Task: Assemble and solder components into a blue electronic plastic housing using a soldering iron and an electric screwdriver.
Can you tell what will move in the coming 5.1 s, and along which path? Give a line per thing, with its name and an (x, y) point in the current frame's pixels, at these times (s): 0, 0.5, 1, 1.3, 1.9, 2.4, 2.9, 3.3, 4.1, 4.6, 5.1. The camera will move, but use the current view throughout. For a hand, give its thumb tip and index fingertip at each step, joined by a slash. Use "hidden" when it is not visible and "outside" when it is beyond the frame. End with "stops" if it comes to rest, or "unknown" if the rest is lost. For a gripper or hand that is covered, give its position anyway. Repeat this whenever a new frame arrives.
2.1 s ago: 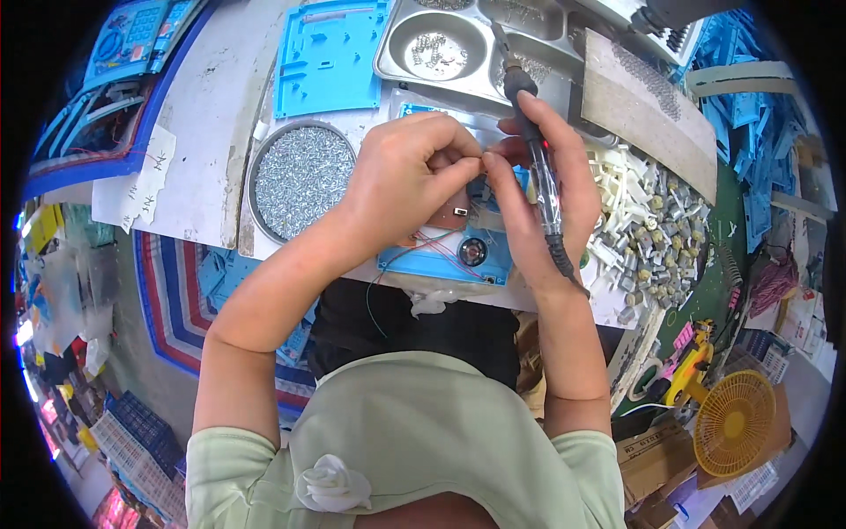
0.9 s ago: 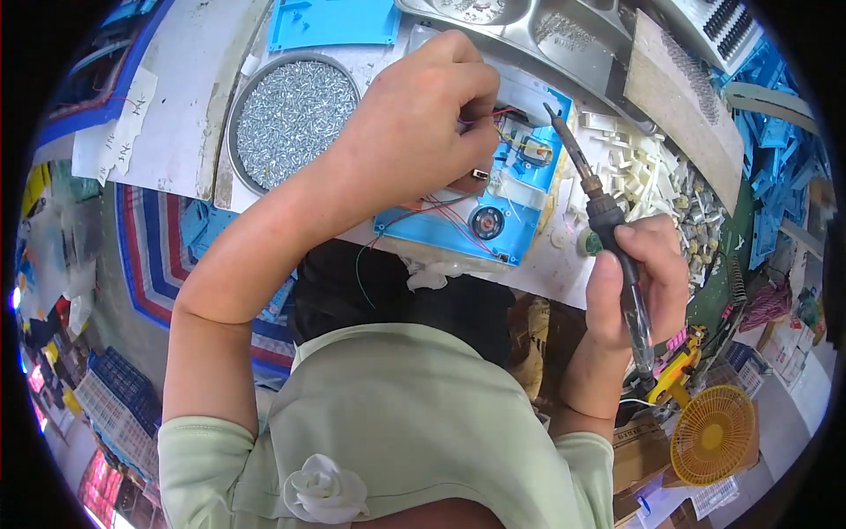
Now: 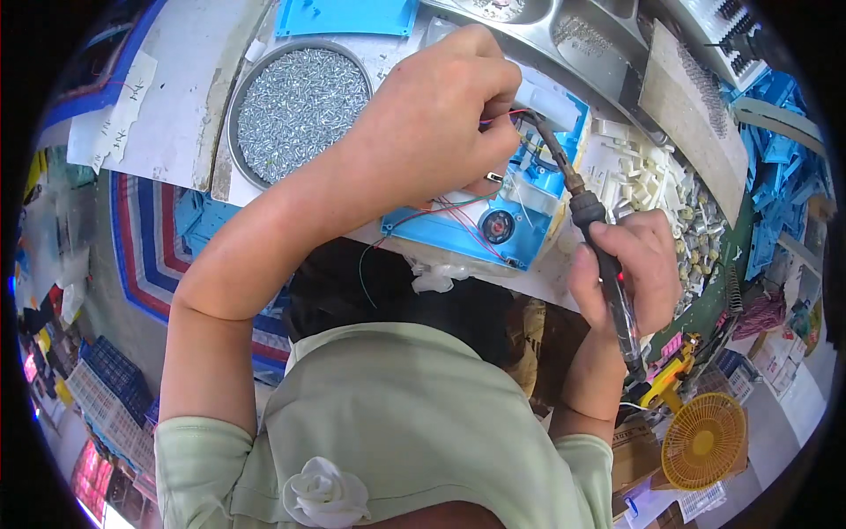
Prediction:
soldering iron: (591, 222) (602, 231) (595, 223) (589, 211) (593, 211) (606, 239) (625, 250) (636, 258) (621, 275) (616, 238) (576, 206)
left hand: (498, 119)/(482, 115) (500, 120)/(480, 114) (502, 125)/(485, 115) (504, 117)/(487, 109) (506, 115)/(496, 102) (507, 113)/(496, 103) (505, 134)/(507, 112) (520, 190)/(526, 183) (498, 190)/(513, 180) (486, 193)/(499, 182) (485, 189)/(495, 180)
right hand: (577, 238)/(598, 221) (586, 246)/(611, 233) (585, 238)/(606, 221) (578, 227)/(600, 209) (582, 227)/(605, 209) (593, 256)/(619, 239) (610, 268)/(640, 255) (622, 276)/(652, 262) (612, 297)/(639, 280) (538, 267)/(604, 234) (504, 226)/(560, 199)

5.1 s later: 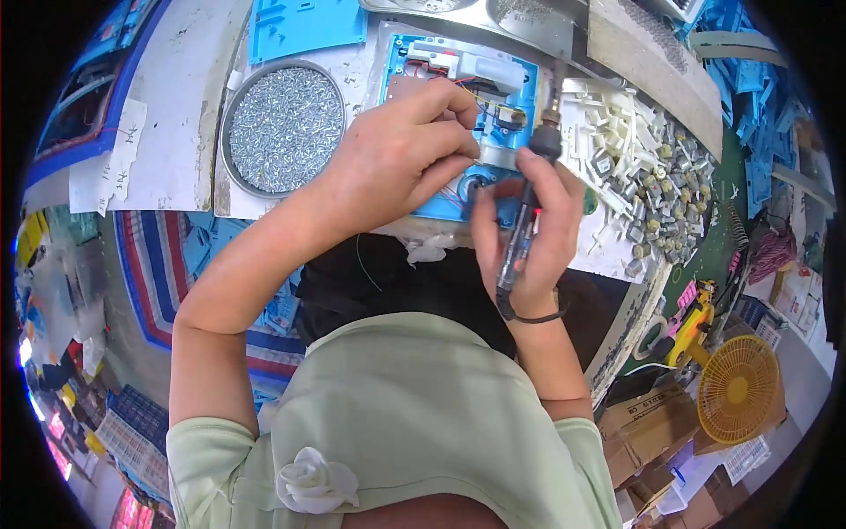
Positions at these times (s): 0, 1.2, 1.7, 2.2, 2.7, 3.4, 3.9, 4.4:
soldering iron: (542, 156) (586, 185) (616, 221) (606, 228) (599, 225) (604, 223) (610, 236) (567, 232)
left hand: (457, 161)/(463, 149) (458, 167)/(465, 154) (468, 147)/(472, 138) (457, 165)/(483, 149) (458, 140)/(472, 123) (466, 170)/(483, 154) (470, 153)/(478, 148) (455, 170)/(464, 157)
right hand: (483, 191)/(522, 149) (513, 214)/(565, 183) (622, 249)/(633, 214) (606, 255)/(622, 221) (599, 254)/(614, 219) (603, 250)/(619, 216) (613, 264)/(626, 228) (571, 253)/(580, 223)

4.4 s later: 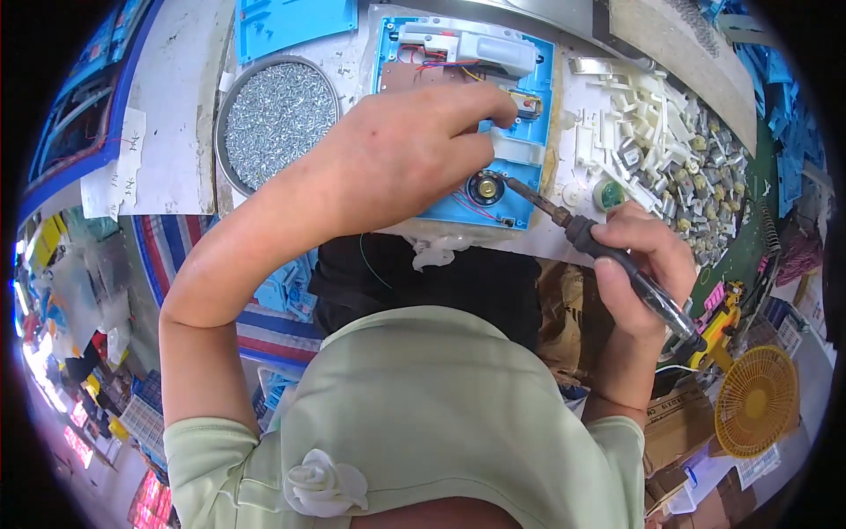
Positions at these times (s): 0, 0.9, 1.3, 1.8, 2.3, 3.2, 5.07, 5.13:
soldering iron: (588, 237) (591, 208) (615, 229) (612, 227) (591, 223) (618, 262) (678, 280) (709, 290)
right hand: (591, 259)/(603, 228) (607, 213)/(601, 193) (632, 240)/(629, 213) (626, 246)/(622, 214) (599, 237)/(601, 212) (611, 281)/(627, 252) (686, 287)/(687, 265) (717, 296)/(718, 281)

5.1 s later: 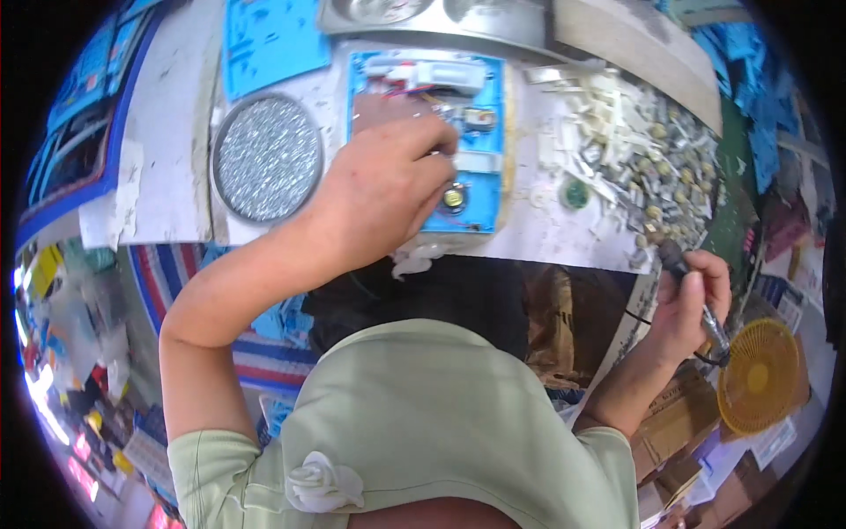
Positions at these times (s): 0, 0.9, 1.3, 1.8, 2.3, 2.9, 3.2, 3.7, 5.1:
soldering iron: (675, 261) (728, 217) (744, 203) stops
left hand: (430, 186)/(437, 176) (426, 185)/(434, 174) (435, 192)/(441, 177) (385, 158)/(411, 135) (399, 181)/(429, 161) (439, 144)/(462, 121) (443, 147)/(462, 128) (451, 150)/(469, 130) (435, 141)/(456, 108)
right hand: (691, 268)/(690, 253) (652, 236)/(668, 221) (453, 214)/(474, 203) (454, 210)/(472, 206) (459, 208)/(473, 202) (482, 123)/(511, 125) (499, 125)/(513, 129) (497, 125)/(516, 135) (691, 31)/(682, 29)

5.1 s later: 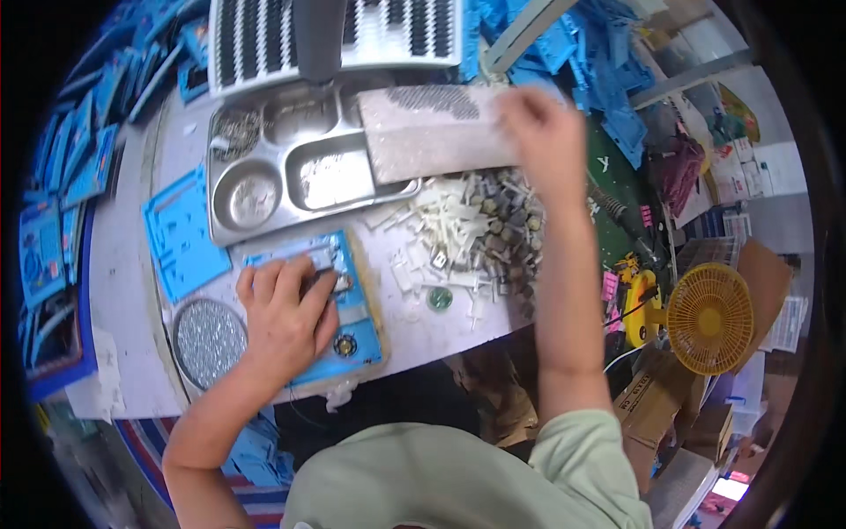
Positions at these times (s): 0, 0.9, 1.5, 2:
blue plastic housing cover: hidden (571, 155) (326, 301) (316, 302)
left hand: (325, 304)/(330, 277) (305, 294)/(301, 261) (299, 327)/(263, 265) (297, 335)/(263, 285)
right hand: (497, 103)/(494, 103) (611, 199)/(594, 170) (389, 339)/(392, 286) (375, 324)/(360, 282)

